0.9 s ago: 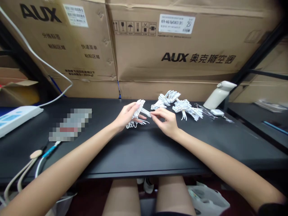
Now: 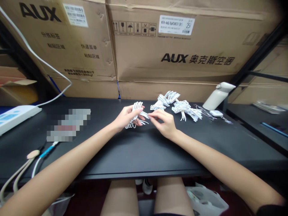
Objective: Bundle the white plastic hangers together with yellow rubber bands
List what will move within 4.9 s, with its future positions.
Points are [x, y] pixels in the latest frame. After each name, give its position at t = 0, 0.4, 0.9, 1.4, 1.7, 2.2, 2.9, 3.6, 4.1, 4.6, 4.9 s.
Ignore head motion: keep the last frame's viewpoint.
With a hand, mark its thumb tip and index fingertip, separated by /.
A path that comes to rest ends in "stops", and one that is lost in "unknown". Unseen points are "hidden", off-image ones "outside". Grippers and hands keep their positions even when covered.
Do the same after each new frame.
bunch of white plastic hangers: [138, 110] [138, 110] [130, 104] [133, 109] [133, 109] [137, 110] [138, 110] [140, 113] [133, 106] [139, 110] [140, 111]
small white plastic hanger: hidden hidden hidden [138, 122] [146, 118] [149, 111] [150, 106] [145, 112] hidden hidden hidden
left hand: [144, 109]/[145, 108] [144, 109]/[145, 109] [137, 101]/[138, 102] [139, 105]/[139, 108] [140, 105]/[138, 107] [143, 109]/[143, 108] [143, 110]/[144, 107] [147, 119]/[149, 111] [139, 104]/[139, 102] [146, 110]/[146, 106] [146, 111]/[147, 108]
right hand: [151, 118]/[147, 118] [151, 118]/[147, 117] [152, 116]/[150, 110] [146, 125]/[143, 123] [152, 122]/[151, 122] [154, 114]/[156, 116] [154, 110]/[155, 113] [150, 118]/[147, 119] [151, 116]/[149, 115] [152, 116]/[151, 117] [152, 116]/[151, 119]

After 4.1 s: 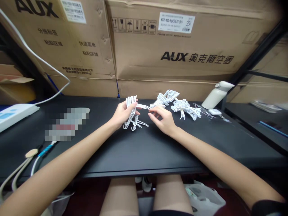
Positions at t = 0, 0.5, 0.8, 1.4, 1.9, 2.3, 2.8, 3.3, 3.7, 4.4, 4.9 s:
bunch of white plastic hangers: [132, 105] [139, 109] [140, 110] [131, 105] [136, 109] [136, 109] [137, 111] [138, 111] [137, 111] [134, 109] [135, 108]
small white plastic hanger: hidden hidden hidden [136, 123] [138, 122] [140, 120] [142, 121] [145, 119] [141, 120] [148, 114] [152, 106]
left hand: [139, 102]/[138, 101] [145, 108]/[146, 105] [146, 109]/[146, 106] [137, 102]/[136, 102] [142, 109]/[141, 108] [142, 109]/[140, 109] [142, 111]/[140, 112] [142, 111]/[140, 112] [141, 111]/[139, 112] [139, 107]/[137, 110] [140, 107]/[139, 107]
right hand: [151, 114]/[149, 113] [152, 114]/[151, 116] [151, 115]/[151, 118] [146, 123]/[143, 124] [148, 122]/[147, 124] [151, 122]/[151, 124] [152, 121]/[151, 124] [154, 119]/[152, 121] [151, 120]/[150, 122] [157, 113]/[157, 116] [163, 104]/[161, 106]

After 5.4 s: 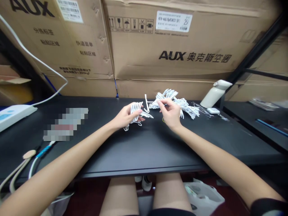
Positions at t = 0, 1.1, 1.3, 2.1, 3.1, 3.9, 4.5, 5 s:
bunch of white plastic hangers: [137, 110] [136, 112] [139, 114] [140, 115] [128, 107] [129, 108] [134, 110] [135, 112]
small white plastic hanger: [147, 103] [142, 112] hidden hidden hidden hidden hidden hidden
small white plastic hanger: hidden hidden hidden hidden [138, 120] [145, 118] [149, 105] [147, 107]
left hand: [144, 110]/[143, 107] [144, 111]/[144, 110] [146, 115]/[146, 110] [148, 116]/[148, 112] [134, 100]/[134, 105] [136, 101]/[136, 105] [142, 106]/[141, 109] [144, 107]/[143, 110]
right hand: [159, 102]/[157, 104] [146, 114]/[146, 115] [145, 116]/[143, 117] [146, 117]/[145, 120] [144, 121]/[142, 109] [151, 119]/[148, 120] [153, 108]/[153, 108] [152, 109]/[151, 109]

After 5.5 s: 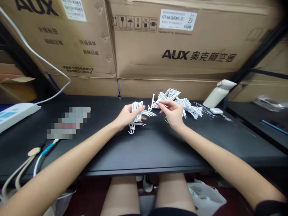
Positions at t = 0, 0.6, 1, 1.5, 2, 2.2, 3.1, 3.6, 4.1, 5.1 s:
bunch of white plastic hangers: [138, 111] [138, 111] [138, 111] [138, 110] [137, 110] [130, 106] [135, 109] [134, 109] [136, 111] [138, 112]
small white plastic hanger: [153, 103] [152, 101] [148, 106] [144, 108] hidden hidden hidden hidden hidden hidden
small white plastic hanger: hidden hidden hidden hidden [133, 126] [133, 126] [140, 125] [155, 101] [149, 105] [145, 110]
left hand: [146, 107]/[145, 109] [147, 107]/[146, 109] [146, 107]/[145, 110] [146, 106]/[144, 109] [145, 105]/[144, 110] [138, 99]/[137, 103] [142, 103]/[142, 107] [142, 104]/[141, 107] [144, 106]/[143, 107] [147, 109]/[145, 111]
right hand: [159, 104]/[159, 103] [158, 105]/[158, 104] [153, 109]/[153, 107] [152, 110]/[150, 109] [152, 115]/[147, 110] [150, 119]/[145, 113] [149, 123]/[144, 124] [161, 106]/[161, 105] [155, 110]/[157, 107] [153, 114]/[153, 111]

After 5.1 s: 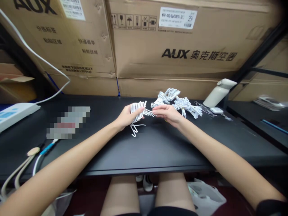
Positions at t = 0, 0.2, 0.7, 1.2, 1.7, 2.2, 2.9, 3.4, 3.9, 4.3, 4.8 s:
bunch of white plastic hangers: [138, 112] [138, 111] [131, 109] [131, 109] [133, 110] [136, 112] [138, 113] [137, 113] [142, 118] stops
small white plastic hanger: [134, 128] [134, 128] [134, 128] [136, 130] [152, 102] [148, 105] [144, 110] hidden hidden hidden hidden
left hand: [146, 108]/[145, 110] [146, 108]/[144, 111] [138, 102]/[138, 106] [137, 102]/[138, 104] [140, 103]/[140, 106] [144, 107]/[143, 110] [145, 109]/[145, 112] [146, 110]/[144, 113] [149, 120]/[147, 112] [149, 120]/[147, 117] [149, 123]/[147, 115]
right hand: [152, 113]/[153, 110] [150, 115]/[151, 112] [145, 123]/[140, 122] [143, 128]/[140, 129] [157, 105]/[159, 104] [153, 109]/[154, 108] [150, 114]/[150, 112] [150, 115]/[148, 116] [147, 119]/[148, 118] [148, 120]/[149, 119] [148, 122]/[147, 118]

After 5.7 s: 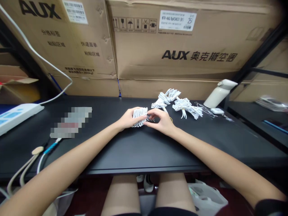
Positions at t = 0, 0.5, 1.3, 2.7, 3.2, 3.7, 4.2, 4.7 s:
bunch of white plastic hangers: [140, 117] [140, 118] [136, 114] [138, 114] [134, 112] [137, 114] [135, 112] [132, 110]
yellow rubber band: [170, 120] [170, 120] [169, 120] [147, 115] [142, 118] [144, 117] [143, 115] [142, 116]
left hand: [147, 117]/[146, 112] [148, 119]/[146, 117] [145, 111]/[144, 110] [146, 110]/[144, 107] [141, 107]/[139, 106] [145, 110]/[143, 107] [143, 109]/[140, 103] [139, 105]/[137, 104]
right hand: [145, 124]/[146, 117] [144, 126]/[146, 119] [172, 120]/[173, 121] [144, 121]/[147, 114] [143, 116]/[143, 120] [142, 121]/[144, 122] [143, 120]/[144, 120] [144, 118]/[143, 116]

